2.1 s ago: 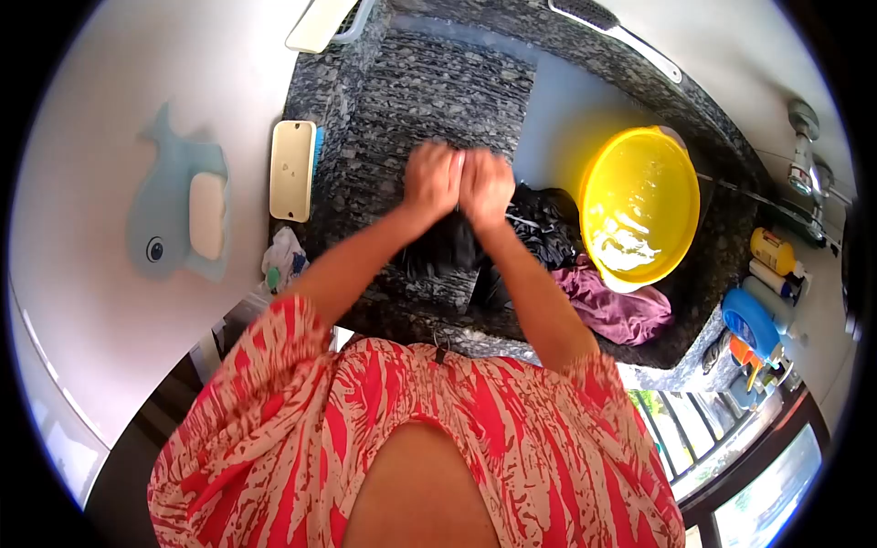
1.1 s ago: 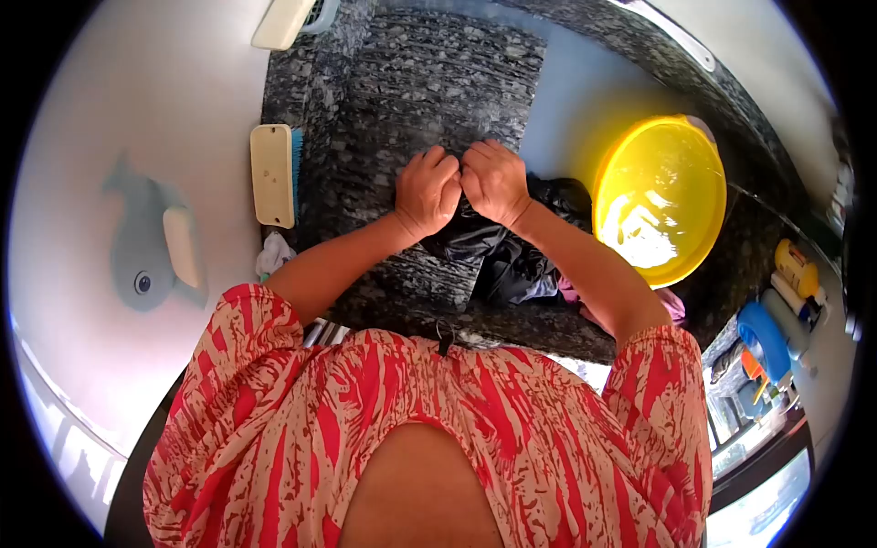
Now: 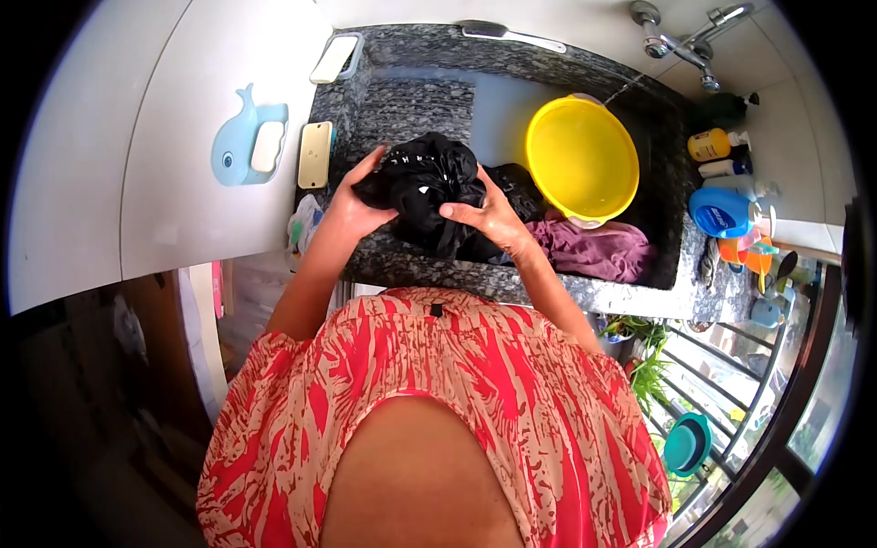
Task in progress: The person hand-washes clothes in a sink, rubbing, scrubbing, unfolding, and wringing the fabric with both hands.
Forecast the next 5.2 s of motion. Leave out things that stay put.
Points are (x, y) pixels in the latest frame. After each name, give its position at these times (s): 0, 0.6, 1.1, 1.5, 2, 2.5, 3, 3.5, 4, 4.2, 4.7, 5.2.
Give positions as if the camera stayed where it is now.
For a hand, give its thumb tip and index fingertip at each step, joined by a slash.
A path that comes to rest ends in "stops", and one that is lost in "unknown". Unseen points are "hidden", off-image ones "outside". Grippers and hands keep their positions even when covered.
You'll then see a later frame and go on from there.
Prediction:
black garment: (426, 189) (430, 174) (426, 169) (411, 81) (415, 157) (431, 190) (435, 177) (433, 189) (436, 192) (423, 173) (418, 177) (434, 144)
left hand: (375, 147)/(407, 149) (385, 178)/(417, 184) (421, 164)/(420, 169) (407, 80)/(411, 81) (432, 166)/(402, 139) (453, 194)/(422, 163) (455, 193)/(432, 164) (434, 130)/(431, 120) (441, 114)/(436, 120) (438, 157)/(432, 165) (435, 152)/(429, 162) (414, 95)/(424, 102)
right hand: (444, 208)/(457, 158) (537, 138)/(525, 138) (539, 119)/(515, 122) (597, 150)/(597, 149) (436, 115)/(442, 104) (426, 190)/(432, 172) (427, 182)/(436, 173) (438, 126)/(445, 115) (450, 127)/(455, 135) (441, 163)/(445, 167) (439, 157)/(443, 161) (494, 119)/(491, 113)

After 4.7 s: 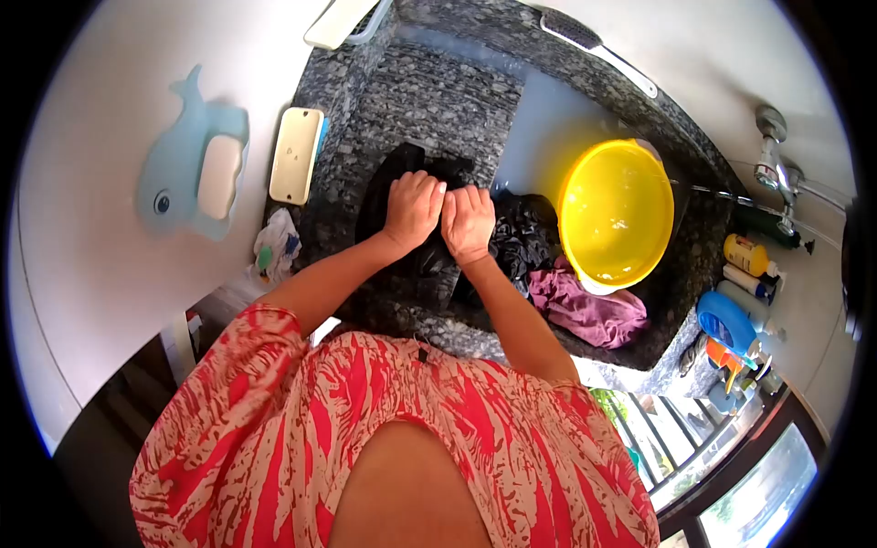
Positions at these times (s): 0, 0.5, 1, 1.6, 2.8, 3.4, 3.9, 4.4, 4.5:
black garment: (418, 205) (447, 185) (393, 206) (431, 190) (431, 199) (431, 192) (439, 172) (443, 178) (439, 171)
left hand: (446, 178)/(435, 186) (432, 110)/(445, 121) (293, 142)/(315, 227) (421, 104)/(418, 88) (419, 123)/(412, 125) (430, 140)/(419, 142) (433, 129)/(416, 125) (434, 179)/(431, 178) (434, 170)/(432, 171)
right hand: (450, 185)/(453, 186) (536, 172)/(532, 145) (455, 135)/(444, 107) (458, 189)/(438, 159) (429, 124)/(436, 124) (445, 149)/(456, 146) (447, 137)/(479, 123) (451, 182)/(451, 171) (450, 173)/(452, 172)

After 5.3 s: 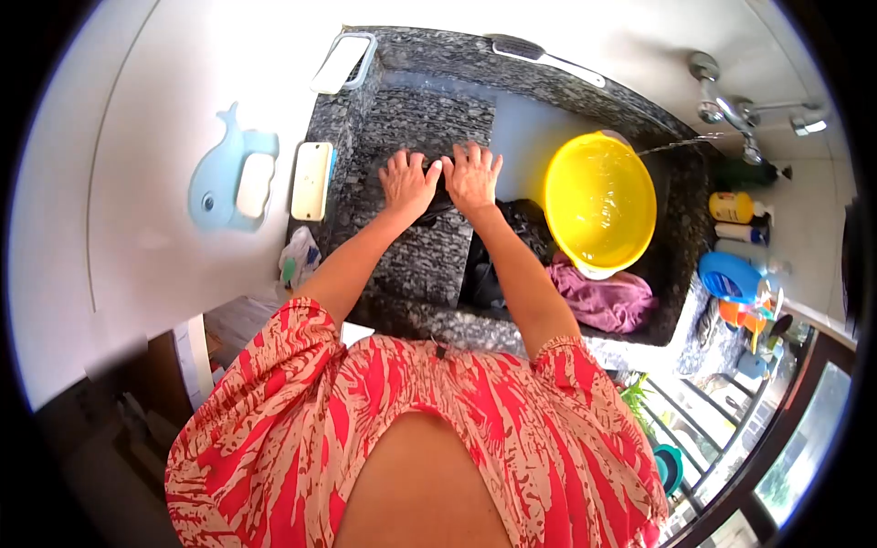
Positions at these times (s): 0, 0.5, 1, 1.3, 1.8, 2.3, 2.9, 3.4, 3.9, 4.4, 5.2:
black garment: (436, 192) (431, 218) (558, 266) (560, 256) (539, 216) (503, 294) (522, 256) (534, 252) (472, 243) (502, 260) (519, 272)
left hand: (436, 168)/(420, 160) (415, 232)/(404, 209) (362, 198)/(350, 202) (240, 203)/(249, 219) unknown
right hand: (447, 162)/(460, 149) (470, 217)/(458, 215) (831, 241)/(824, 216) (802, 207)/(796, 188) unknown

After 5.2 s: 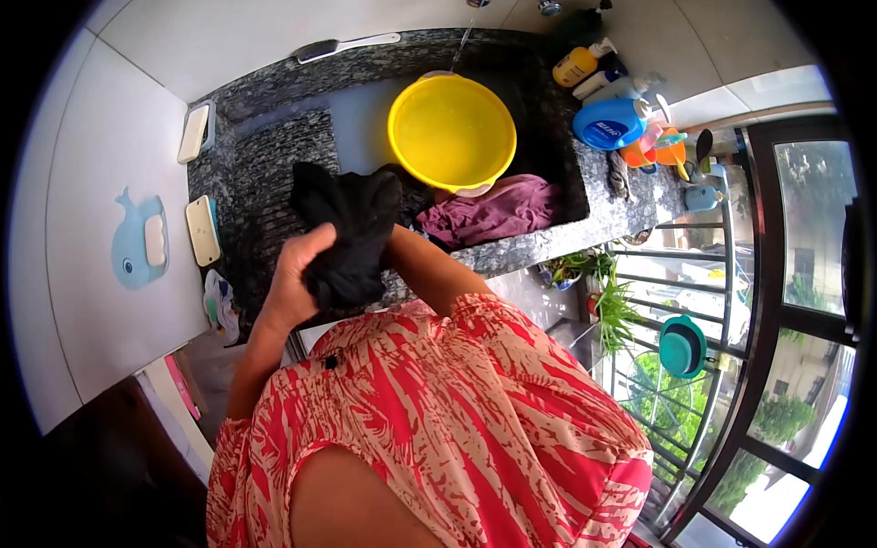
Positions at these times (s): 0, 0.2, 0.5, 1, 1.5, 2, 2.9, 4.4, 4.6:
black garment: (347, 230) (349, 224) (333, 208) (343, 230) (367, 202) (383, 197) (331, 157) hidden hidden
left hand: (354, 266)/(351, 231) (332, 248)/(318, 223) (285, 236)/(276, 202) (276, 229)/(293, 220) (265, 237)/(270, 244) (286, 216)/(303, 210) (353, 190)/(389, 151) unknown
right hand: (324, 174)/(316, 175) (324, 174)/(317, 176) (328, 191)/(322, 196) (301, 194)/(299, 204) (462, 192)/(460, 183) (499, 109)/(490, 100) (275, 180)/(271, 172) unknown

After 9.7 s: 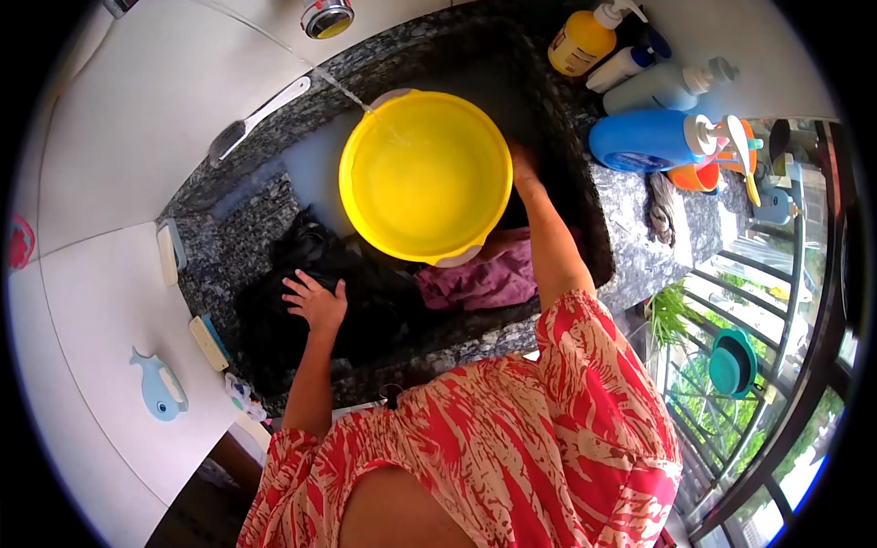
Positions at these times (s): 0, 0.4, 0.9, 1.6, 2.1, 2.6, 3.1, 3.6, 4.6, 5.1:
right hand: (500, 142)/(502, 142) (511, 149)/(517, 146) (501, 155)/(508, 153) (507, 154)/(510, 155) (513, 154)/(513, 157) (516, 145)/(516, 148) (516, 148)/(513, 150) (511, 148)/(513, 149) (502, 110)/(511, 103) (509, 137)/(520, 138)

